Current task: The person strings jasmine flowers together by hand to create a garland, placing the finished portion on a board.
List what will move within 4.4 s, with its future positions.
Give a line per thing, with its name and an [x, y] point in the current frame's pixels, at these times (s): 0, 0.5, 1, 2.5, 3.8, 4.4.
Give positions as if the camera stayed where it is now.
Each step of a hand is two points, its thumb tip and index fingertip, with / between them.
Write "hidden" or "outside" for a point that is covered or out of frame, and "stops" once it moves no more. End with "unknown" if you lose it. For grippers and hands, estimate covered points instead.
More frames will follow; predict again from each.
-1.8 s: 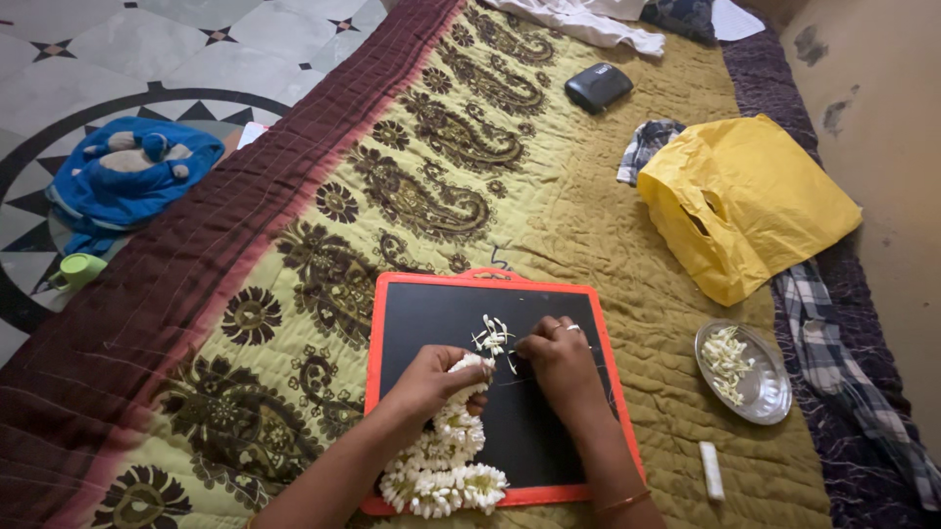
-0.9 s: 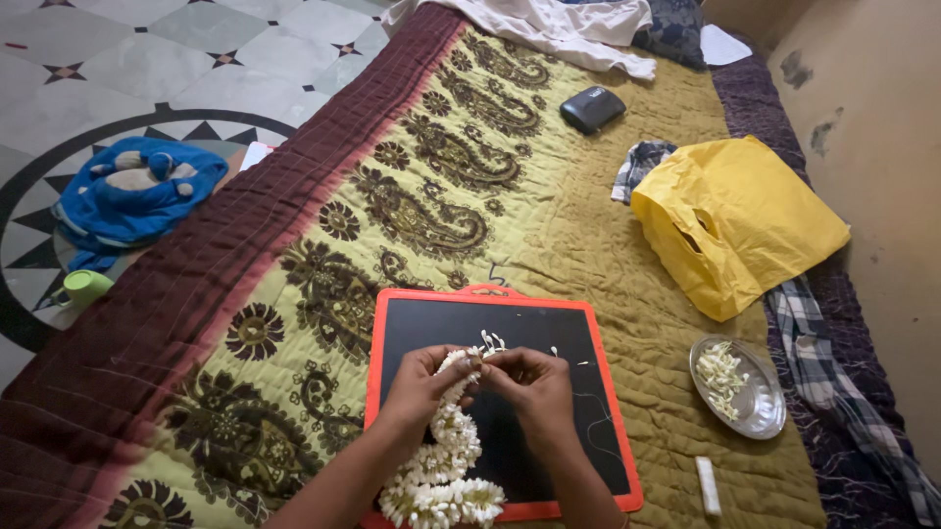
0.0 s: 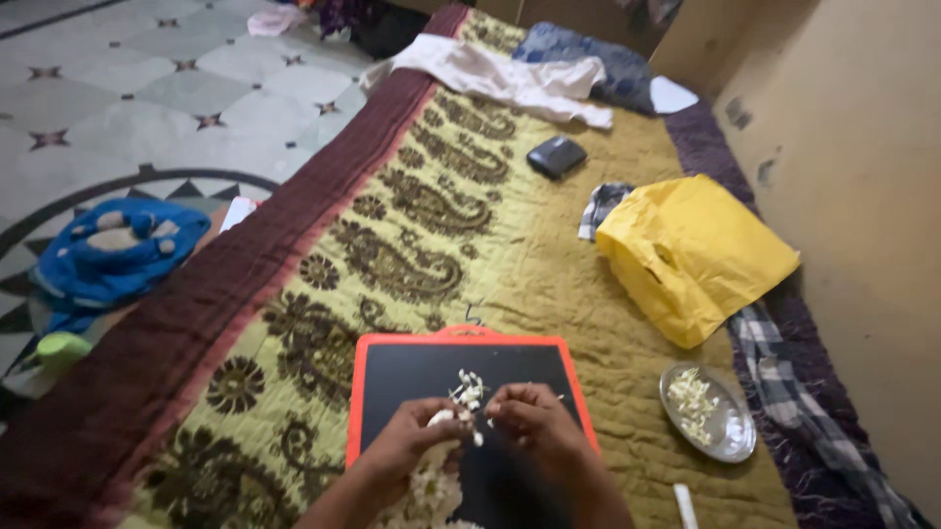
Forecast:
white jasmine garland: [435, 478] [436, 464] [440, 474] [435, 462] [430, 513] [428, 505]
white jasmine bud: hidden hidden hidden hidden [481, 395] [463, 412]
left hand: [467, 427]/[468, 426] [448, 406]/[453, 408] [470, 436]/[474, 434] [447, 413]/[463, 417] [472, 468]/[461, 460] [458, 419]/[467, 418]
right hand: [492, 409]/[493, 420] [499, 407]/[498, 430] [476, 406]/[485, 406] [483, 427]/[469, 414] [486, 397]/[490, 397] [475, 410]/[470, 415]

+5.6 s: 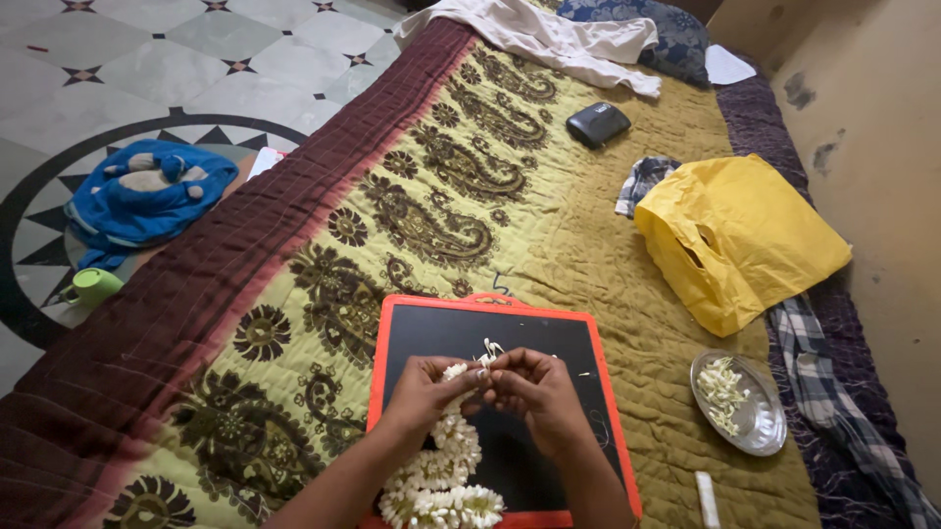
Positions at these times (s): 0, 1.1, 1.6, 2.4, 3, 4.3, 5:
white jasmine garland: [445, 456] [438, 458] [443, 455] [440, 457] [445, 444] [453, 417] [462, 433]
white jasmine bud: hidden [527, 366] [531, 380] [517, 380] [484, 365] hidden hidden
left hand: [478, 372]/[487, 375] [472, 371]/[472, 380] [479, 373]/[473, 385] [477, 373]/[477, 385] [470, 367]/[476, 367] [474, 380]/[475, 374] [489, 413]/[493, 417]
right hand: [499, 372]/[495, 368] [538, 364]/[537, 356] [543, 382]/[539, 368] [528, 385]/[531, 380] [498, 378]/[494, 372] [487, 411]/[490, 355] [536, 381]/[537, 385]

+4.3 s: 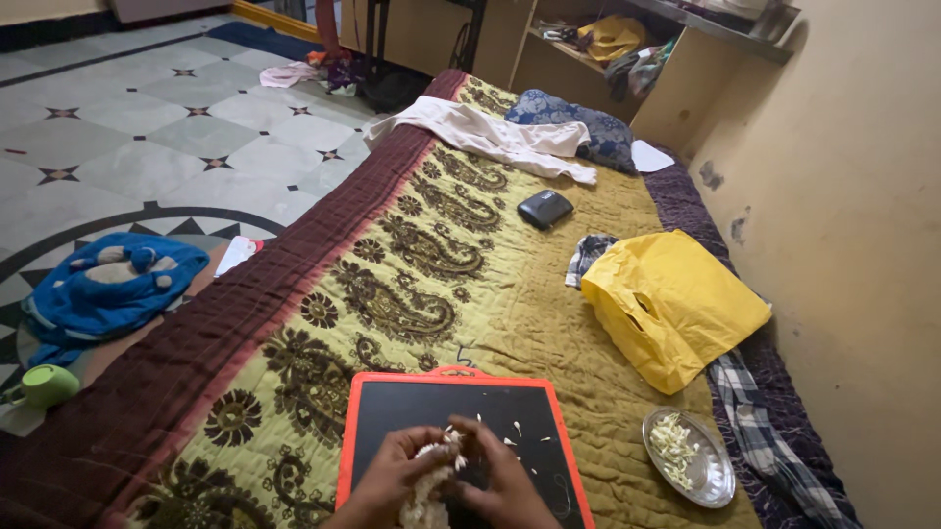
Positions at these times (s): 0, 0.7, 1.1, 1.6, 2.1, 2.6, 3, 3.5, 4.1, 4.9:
white jasmine garland: [426, 489] [435, 503] [426, 498] [426, 494] [434, 490] [425, 489] [445, 493] [431, 494] [428, 506] [429, 491]
left hand: [446, 450]/[447, 444] [461, 481]/[465, 485] [446, 451]/[450, 454] [444, 443]/[447, 447] [451, 460]/[454, 458] [441, 439]/[444, 436] [465, 473]/[472, 473] [456, 465]/[462, 462] [457, 454]/[461, 454] [444, 449]/[459, 447]
right hand: [459, 480]/[460, 423] [505, 447]/[505, 450] [497, 434]/[503, 450] [508, 429]/[504, 438] [504, 428]/[511, 445] [504, 436]/[500, 448] [470, 450]/[470, 448] [497, 435]/[501, 434] [481, 441]/[479, 419] [474, 464]/[460, 452]

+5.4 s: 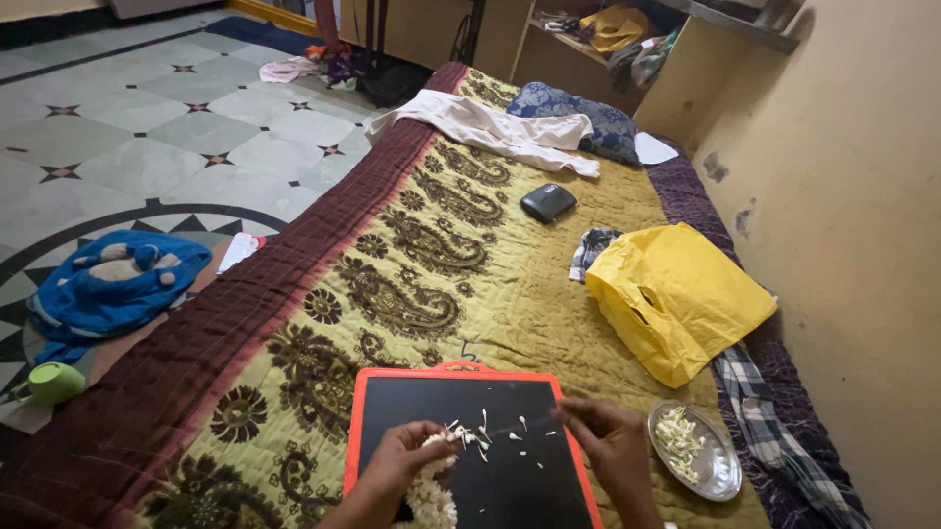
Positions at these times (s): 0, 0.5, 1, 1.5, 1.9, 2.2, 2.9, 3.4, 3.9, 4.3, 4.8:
white jasmine garland: [432, 492] [436, 502] [428, 521] [423, 528] outside [434, 511] [424, 523] [437, 500] [442, 493] [441, 512] [440, 522]
white jasmine bud: hidden hidden hidden [501, 414] [482, 408] [481, 413] [467, 455] [471, 442] [470, 444] hidden hidden
left hand: [452, 440]/[454, 441] [464, 468]/[458, 472] [465, 485]/[462, 480] [465, 484]/[462, 479] [468, 486]/[462, 480] [466, 483]/[461, 481] [463, 463]/[471, 472] [465, 454]/[471, 462] [463, 455]/[472, 456] [472, 451]/[480, 458] [473, 448]/[478, 456]
right hand: [566, 413]/[565, 402] [576, 459]/[576, 452] [488, 434]/[492, 430] [512, 416]/[512, 414] [485, 413]/[492, 417] [486, 417]/[492, 421] [485, 467]/[478, 459] [483, 453]/[482, 450] [479, 456]/[476, 447] [490, 454]/[489, 446] [491, 454]/[484, 445]

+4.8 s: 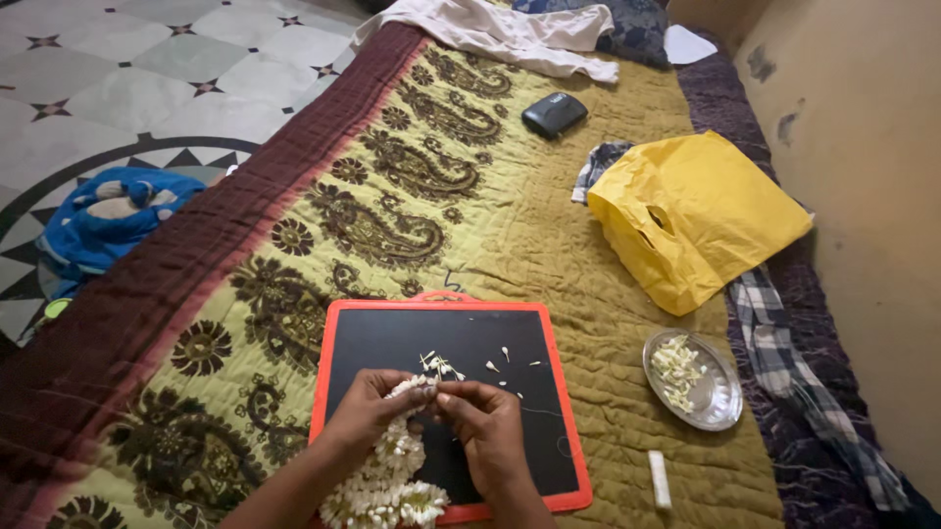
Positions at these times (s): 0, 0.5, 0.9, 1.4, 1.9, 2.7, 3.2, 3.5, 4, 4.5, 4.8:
white jasmine garland: [388, 463] [397, 445] [400, 434] [400, 428] [387, 465] [382, 470] [385, 461] [385, 462] [384, 457] [387, 460] [391, 447]
white jasmine bud: hidden hidden hidden hidden [459, 389] [441, 374] [434, 390] [425, 391] [419, 381] hidden hidden
left hand: [426, 389]/[434, 397] [428, 394]/[435, 405] [427, 397]/[434, 407] [424, 391]/[431, 396] [430, 404]/[426, 417] [428, 406]/[427, 415] [420, 382]/[427, 388] stops
right hand: [446, 395]/[440, 386] [445, 399]/[443, 392] [444, 403]/[441, 396] [446, 405]/[438, 392] [470, 388]/[477, 381] [448, 372]/[453, 371] [446, 394]/[442, 389] [437, 393]/[433, 386] [425, 391]/[423, 383] [427, 389]/[425, 380] [445, 405]/[433, 371]

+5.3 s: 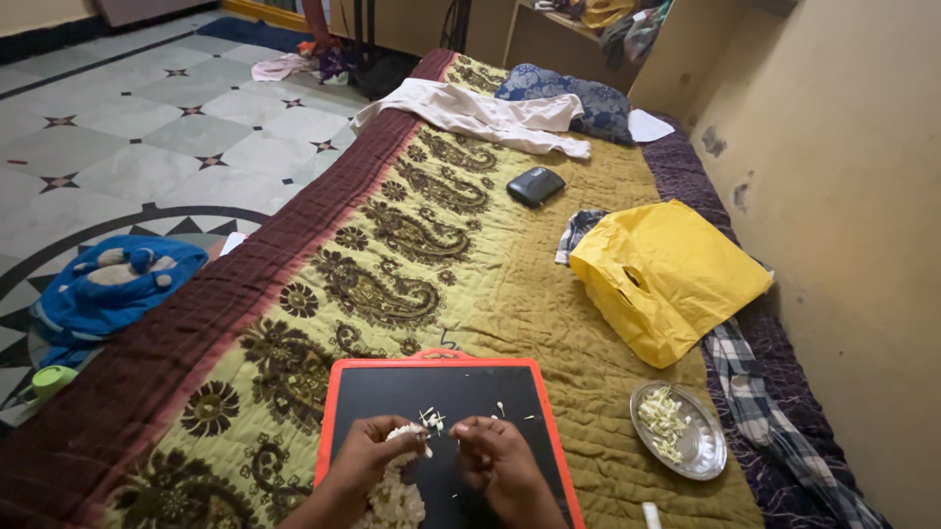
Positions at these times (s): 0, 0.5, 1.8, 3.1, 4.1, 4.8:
white jasmine garland: [396, 491] [404, 480] [398, 482] [393, 492] [401, 470] [400, 480]
left hand: [419, 435]/[425, 441] [425, 437]/[433, 445] [424, 437]/[431, 442] [422, 438]/[430, 438] [412, 423]/[422, 428] [427, 454]/[426, 455]
right hand: [463, 428]/[461, 437] [439, 440]/[433, 437] [438, 443]/[434, 412] [431, 450]/[421, 437] [489, 418]/[487, 407] [581, 487]/[569, 464]

